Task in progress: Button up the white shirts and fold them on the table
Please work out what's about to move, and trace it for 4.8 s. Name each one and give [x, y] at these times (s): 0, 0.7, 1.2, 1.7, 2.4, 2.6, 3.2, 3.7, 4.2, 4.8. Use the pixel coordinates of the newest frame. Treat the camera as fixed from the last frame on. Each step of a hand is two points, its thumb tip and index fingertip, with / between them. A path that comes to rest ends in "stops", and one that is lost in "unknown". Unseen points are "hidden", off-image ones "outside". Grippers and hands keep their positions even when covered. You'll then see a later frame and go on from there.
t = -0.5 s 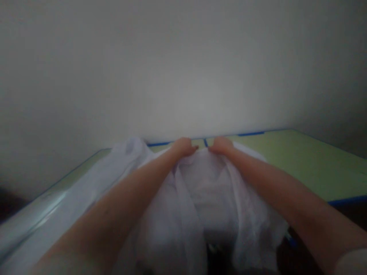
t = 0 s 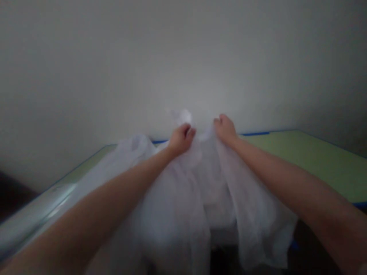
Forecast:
left hand: [193, 132]/[191, 135] [206, 153]/[206, 155] [196, 143]/[194, 138] [205, 151]/[205, 148] [205, 152]/[208, 146] [204, 153]/[204, 154] [202, 155]/[202, 157] [199, 146]/[197, 150] [203, 149]/[202, 152] [203, 150]/[204, 151]
right hand: [216, 122]/[216, 125] [210, 150]/[209, 149] [209, 147]/[210, 149] [208, 144]/[213, 149] [209, 154]/[212, 153] [207, 150]/[212, 152] [218, 144]/[216, 145] [218, 138]/[216, 142] [204, 145]/[204, 143] [207, 149]/[206, 149]

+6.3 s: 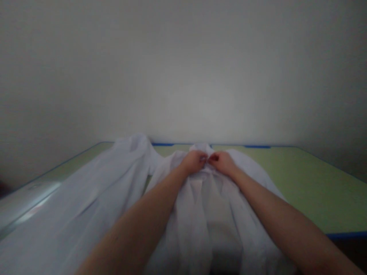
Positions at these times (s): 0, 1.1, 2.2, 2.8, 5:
left hand: [204, 162]/[209, 160] [207, 158]/[206, 161] [209, 159]/[212, 156] [198, 144]/[196, 141] [207, 156]/[205, 160]

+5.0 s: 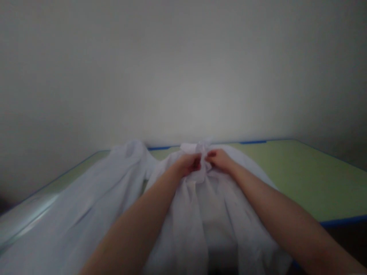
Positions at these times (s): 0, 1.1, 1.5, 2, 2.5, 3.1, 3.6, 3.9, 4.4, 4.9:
left hand: [202, 156]/[200, 160] [204, 159]/[204, 161] [203, 159]/[204, 161] [204, 159]/[204, 161] [203, 160]/[204, 163] [203, 158]/[203, 164] [203, 158]/[203, 164] [204, 157]/[203, 161] [202, 168]/[201, 170] [200, 184]/[195, 183]
right hand: [206, 160]/[206, 161] [205, 159]/[206, 159] [204, 159]/[206, 158] [205, 159]/[204, 159] [206, 159]/[204, 159] [204, 159]/[206, 159] [207, 158]/[207, 160] [208, 159]/[207, 160] [208, 153]/[209, 154] [206, 169]/[208, 164]

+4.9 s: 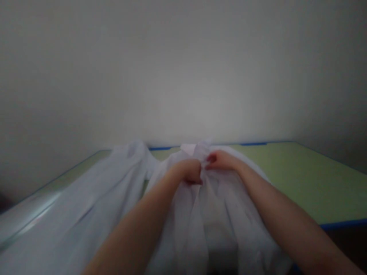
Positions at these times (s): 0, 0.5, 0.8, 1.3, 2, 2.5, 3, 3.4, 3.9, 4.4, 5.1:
left hand: [200, 185]/[195, 184] [203, 182]/[203, 183] [203, 181]/[200, 182] [202, 179]/[201, 181] [203, 179]/[202, 182] [202, 176]/[203, 180] [203, 176]/[203, 180] [203, 176]/[203, 180] [204, 173]/[204, 177] [204, 173]/[204, 175] [201, 169]/[202, 169]
right hand: [206, 170]/[209, 165] [215, 184]/[215, 182] [216, 171]/[216, 175] [205, 175]/[208, 179] [209, 175]/[210, 179] [208, 175]/[207, 175] [208, 179]/[204, 177] [207, 178]/[205, 177] [205, 176]/[205, 174] [207, 173]/[208, 175] [205, 174]/[206, 171]

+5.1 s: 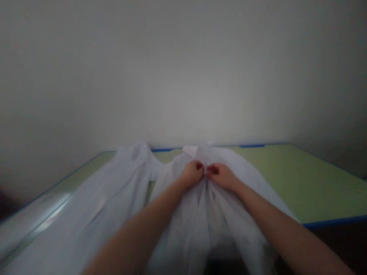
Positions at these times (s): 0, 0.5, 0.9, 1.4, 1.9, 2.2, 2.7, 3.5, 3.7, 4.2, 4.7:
white button-up shirt: [209, 212] [212, 211] [215, 215] [218, 214] [218, 216] [219, 215] [219, 216] [217, 218] stops
right hand: [207, 175]/[207, 172] [216, 180]/[220, 184] [222, 186]/[226, 189] [221, 202]/[223, 205] [226, 201]/[229, 205] [226, 201]/[227, 205] [225, 199]/[227, 204] [221, 208]/[221, 212] [222, 210]/[218, 211] [222, 212]/[221, 215] [221, 216]/[219, 220]

